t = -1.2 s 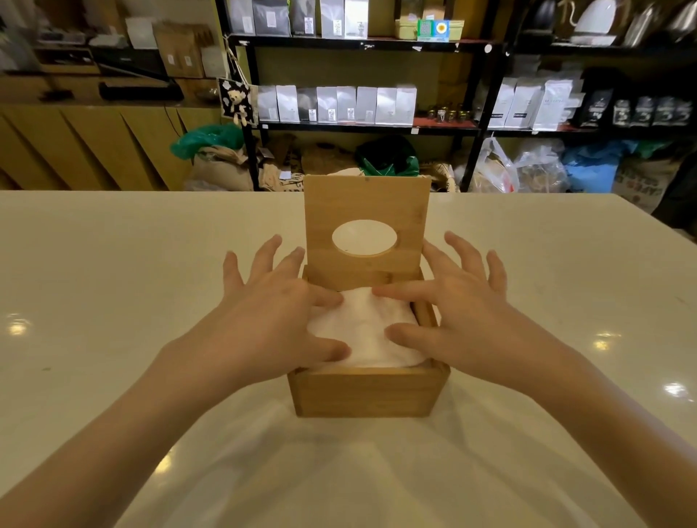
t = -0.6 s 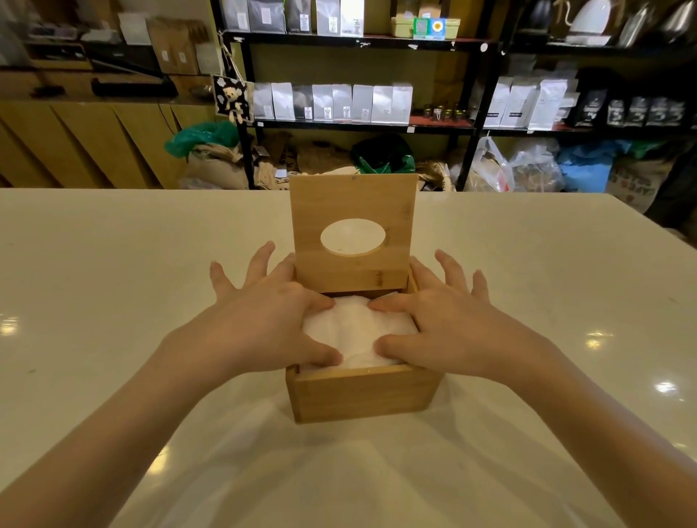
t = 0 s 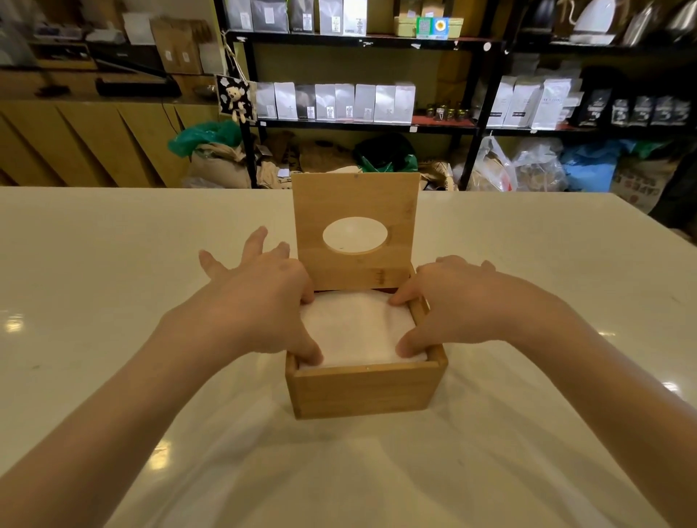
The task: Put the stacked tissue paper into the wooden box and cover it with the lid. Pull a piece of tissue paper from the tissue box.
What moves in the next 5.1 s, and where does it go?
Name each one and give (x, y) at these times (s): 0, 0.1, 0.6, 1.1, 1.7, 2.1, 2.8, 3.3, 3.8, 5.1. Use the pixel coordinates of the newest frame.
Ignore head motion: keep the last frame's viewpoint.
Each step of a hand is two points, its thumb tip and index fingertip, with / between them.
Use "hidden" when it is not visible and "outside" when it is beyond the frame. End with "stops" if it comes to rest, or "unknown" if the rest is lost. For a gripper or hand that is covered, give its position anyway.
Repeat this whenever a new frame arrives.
stack of white tissues: (356, 329) (357, 330) (358, 329) (360, 332) (359, 330) (371, 327) (371, 327) (371, 327) (371, 327) hidden
wooden box lid with oval hole: (355, 232) (355, 232) (355, 232) (355, 232) (355, 232) (357, 231) (356, 236) (363, 277) (363, 313) (362, 313)
left hand: (321, 358)/(308, 310) (321, 361)/(311, 308) (329, 345)/(313, 306) (343, 328)/(326, 293) (360, 332)/(344, 299) (339, 198)/(340, 147) (338, 216)/(331, 181) (339, 283)/(348, 272) (354, 370)/(355, 321) (355, 346)/(335, 249)
right hand: (391, 351)/(390, 308) (391, 352)/(391, 313) (391, 345)/(383, 305) (369, 325)/(364, 290) (363, 320)/(359, 296) (393, 203)/(400, 141) (387, 210)/(384, 175) (405, 278)/(396, 257) (414, 350)/(400, 324) (325, 316)/(330, 326)

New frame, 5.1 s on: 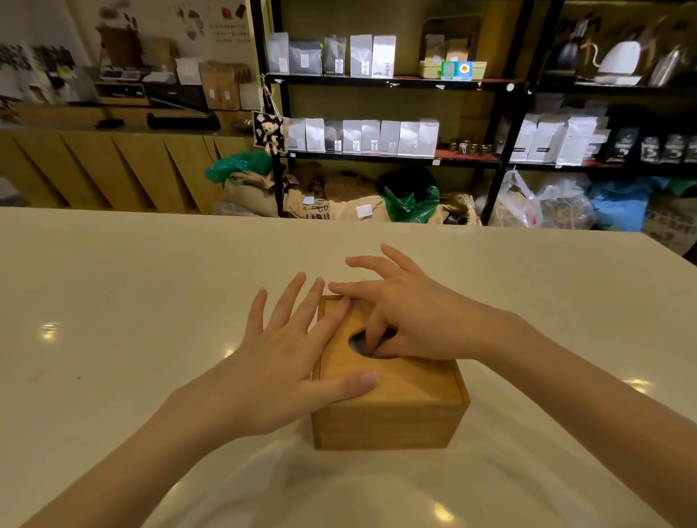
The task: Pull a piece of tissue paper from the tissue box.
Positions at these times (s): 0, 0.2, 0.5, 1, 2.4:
single white tissue sheet: hidden (361, 343) (379, 340) (376, 318) (381, 302)
left hand: (376, 379)/(360, 283) (375, 380)/(359, 286) (374, 378)/(357, 285) (378, 342)/(380, 281) (368, 261)/(368, 258)
right hand: (347, 347)/(350, 356) (352, 345)/(351, 353) (368, 319)/(364, 326) (377, 282)/(363, 294) (410, 298)/(428, 318)

